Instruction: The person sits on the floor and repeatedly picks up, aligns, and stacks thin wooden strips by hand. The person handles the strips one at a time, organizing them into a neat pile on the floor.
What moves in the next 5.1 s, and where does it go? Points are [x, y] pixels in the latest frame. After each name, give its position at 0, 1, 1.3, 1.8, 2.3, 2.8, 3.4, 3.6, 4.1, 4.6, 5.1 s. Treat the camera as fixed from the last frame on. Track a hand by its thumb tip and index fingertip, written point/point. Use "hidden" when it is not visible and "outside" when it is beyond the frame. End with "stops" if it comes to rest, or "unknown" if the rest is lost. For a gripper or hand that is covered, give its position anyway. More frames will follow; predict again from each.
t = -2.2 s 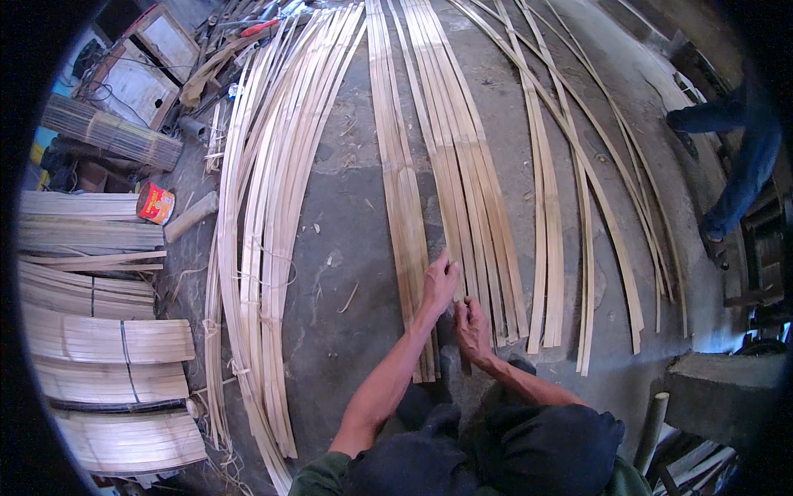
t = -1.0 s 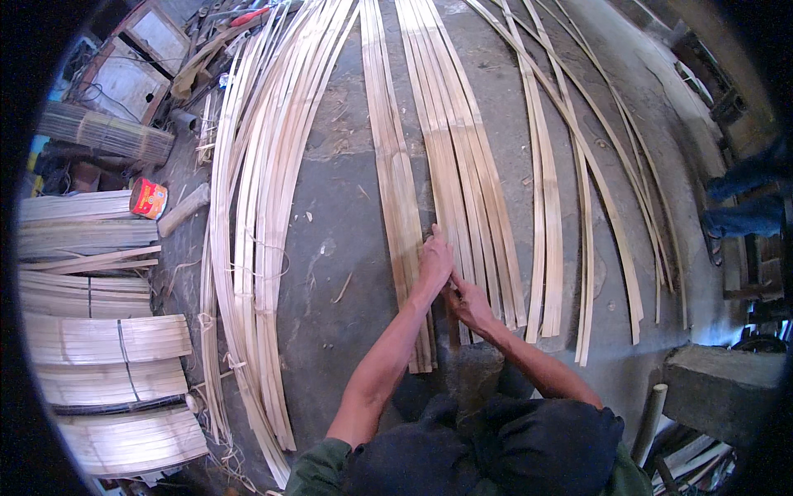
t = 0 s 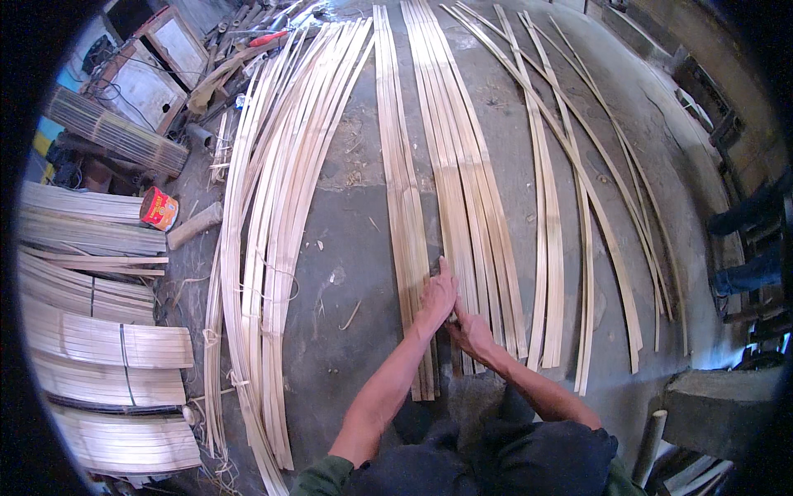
long thin bamboo strip: [414, 186] [415, 186] [416, 186] [432, 185] stops
long thin bamboo strip: [406, 187] [406, 187] [406, 187] [406, 187] [406, 187] [406, 187] [409, 190] [413, 189] [416, 189] [420, 189] [426, 190]
left hand: [455, 280]/[439, 258] [433, 302]/[414, 287] [431, 300]/[415, 286] [447, 286]/[438, 279] [445, 279]/[439, 266] [445, 278]/[434, 260] [432, 287]/[420, 282] [431, 284]/[417, 278] [435, 283]/[432, 282] [438, 279]/[426, 267] [440, 272]/[426, 255]
right hand: [449, 326]/[458, 290] [435, 343]/[438, 320] [440, 341]/[441, 328] [451, 329]/[455, 314] [443, 326]/[451, 298] [443, 322]/[446, 297] [433, 348]/[438, 332] [434, 346]/[438, 336] [436, 345]/[437, 342] [438, 337]/[441, 322] [441, 335]/[445, 301]

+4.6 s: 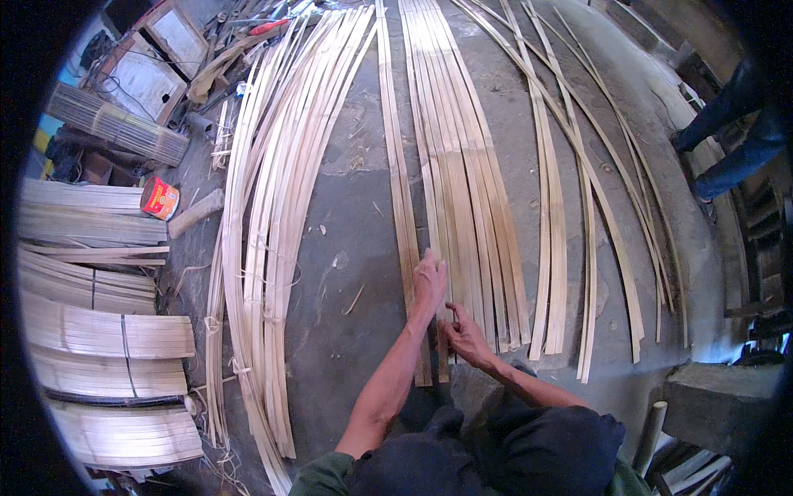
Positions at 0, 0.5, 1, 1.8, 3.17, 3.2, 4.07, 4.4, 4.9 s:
long thin bamboo strip: [403, 174] [403, 174] [403, 174] [403, 174] [423, 172] stops
left hand: [444, 263]/[432, 251] [446, 257]/[432, 240] [442, 257]/[429, 239] [414, 317]/[394, 302] [437, 274]/[425, 260] [438, 273]/[426, 259] [438, 271]/[424, 251] [442, 270]/[425, 251] [407, 284]/[391, 271]
right hand: [443, 322]/[446, 306] [446, 319]/[451, 286] [447, 320]/[451, 288] [452, 337]/[447, 332] [443, 326]/[440, 336] [443, 327]/[440, 333] [434, 329]/[446, 295] [433, 330]/[446, 297] [439, 344]/[440, 321]

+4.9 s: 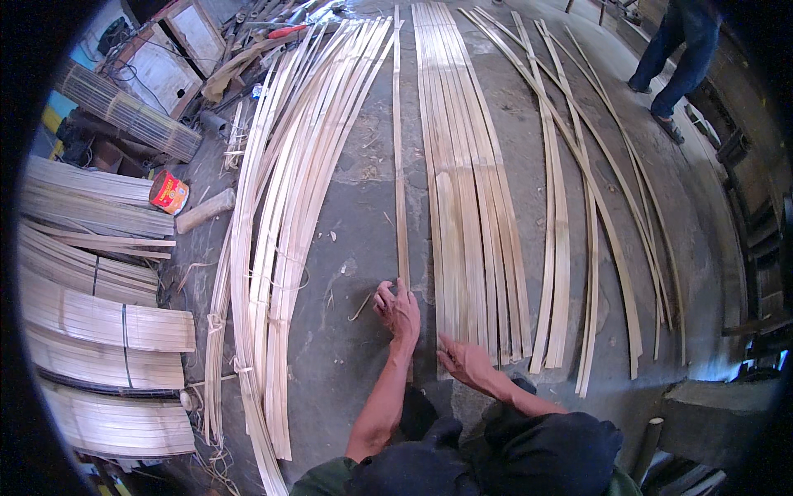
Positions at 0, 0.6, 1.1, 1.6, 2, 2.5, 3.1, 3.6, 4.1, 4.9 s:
long thin bamboo strip: [400, 187] [396, 184] [412, 182] [421, 188] stops
left hand: [410, 295]/[395, 282] [405, 284]/[392, 278] [423, 275]/[409, 262] [433, 279]/[419, 264] [437, 280]/[423, 267] [437, 282]/[422, 267] [457, 296]/[441, 271] [503, 320]/[502, 291] stops
right hand: [440, 355]/[441, 333] [439, 364]/[438, 351] [441, 365]/[439, 354] [441, 367]/[438, 358] [439, 367]/[437, 348] [438, 368]/[437, 347] [510, 321]/[515, 307] [515, 325]/[523, 309] stops

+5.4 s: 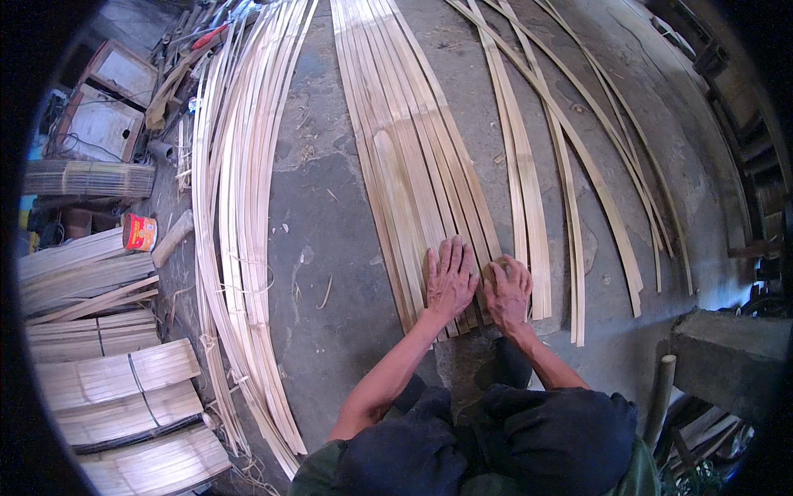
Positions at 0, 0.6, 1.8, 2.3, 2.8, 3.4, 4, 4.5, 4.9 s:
long thin bamboo strip: [452, 128] [455, 127] [439, 142] stops
long thin bamboo strip: [441, 130] [441, 130] [444, 132] [441, 135] [441, 135] [444, 138] [434, 143] stops
long thin bamboo strip: [432, 133] [432, 133] [432, 133] [427, 136] [378, 143] [346, 149] [348, 150] [351, 151] [355, 155]
left hand: [477, 276]/[467, 245] [474, 274]/[459, 245] [475, 268]/[455, 239] [470, 241]/[466, 233] [421, 241]/[433, 237] [403, 257]/[411, 258] stops
right hand: [487, 283]/[495, 265] [485, 285]/[492, 264] [474, 294]/[483, 289] [476, 295]/[485, 304] [435, 312]/[437, 315] [487, 281]/[494, 259] [478, 274]/[480, 251] [470, 276]/[475, 255] [470, 281]/[478, 260]

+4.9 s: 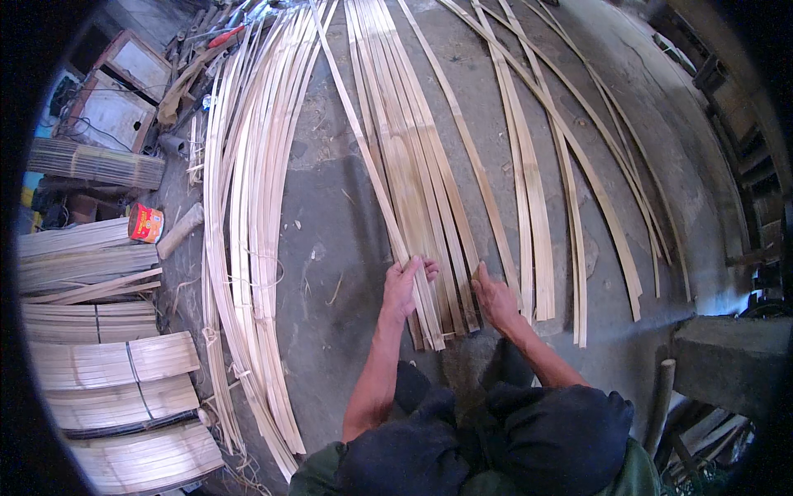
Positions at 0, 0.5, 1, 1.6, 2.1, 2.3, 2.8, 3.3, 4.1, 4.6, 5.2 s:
long thin bamboo strip: [442, 151] [457, 149] [456, 138] stops
long thin bamboo strip: [368, 157] [369, 156] [366, 150] [362, 144] [388, 129] [419, 126] [442, 139] [435, 141] [443, 143] [445, 140] [428, 143]
long thin bamboo strip: hidden [430, 149] [430, 149] [432, 137] [484, 134] [484, 134] [484, 134] [484, 134] [484, 134] [487, 135] [465, 135]
left hand: [417, 257]/[425, 257] [416, 258]/[427, 257] [420, 258]/[425, 256] [407, 253]/[416, 255] [427, 243]/[439, 251] [449, 232]/[462, 239] [466, 259]/[458, 240] [463, 270]/[455, 244] [472, 268]/[457, 241] [484, 270]/[464, 238] [476, 253]/[461, 223]
right hand: [475, 283]/[482, 263] [489, 274]/[498, 253] [502, 270]/[507, 252] [477, 273]/[478, 278] [523, 251]/[534, 232] [489, 276]/[491, 256] [480, 284]/[484, 262] [472, 287]/[475, 262] [474, 294]/[483, 270] [518, 266]/[527, 248] [492, 269]/[498, 252]

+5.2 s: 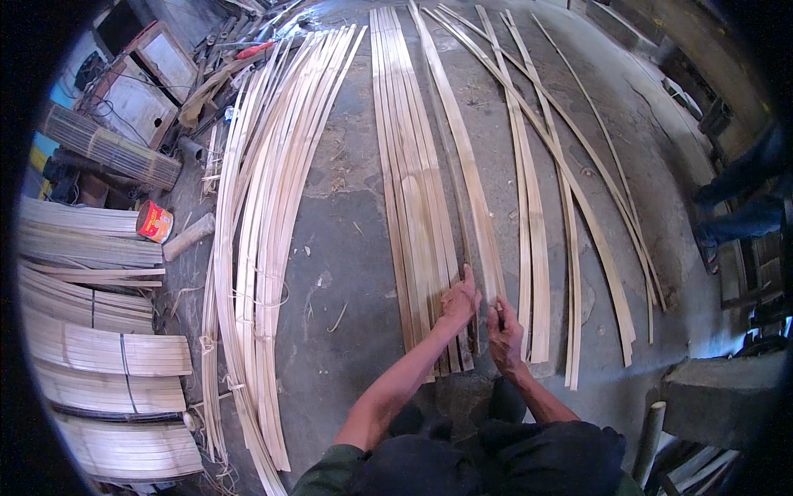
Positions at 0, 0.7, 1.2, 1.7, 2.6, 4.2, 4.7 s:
left hand: [475, 295]/[463, 265] [457, 298]/[452, 274] [465, 303]/[464, 278] [468, 307]/[464, 278] unknown
right hand: [490, 311]/[497, 296] [469, 325]/[474, 306] [472, 325]/[478, 306] [488, 323]/[495, 300] [483, 317]/[487, 300] [478, 325]/[487, 304] [503, 314]/[513, 296]

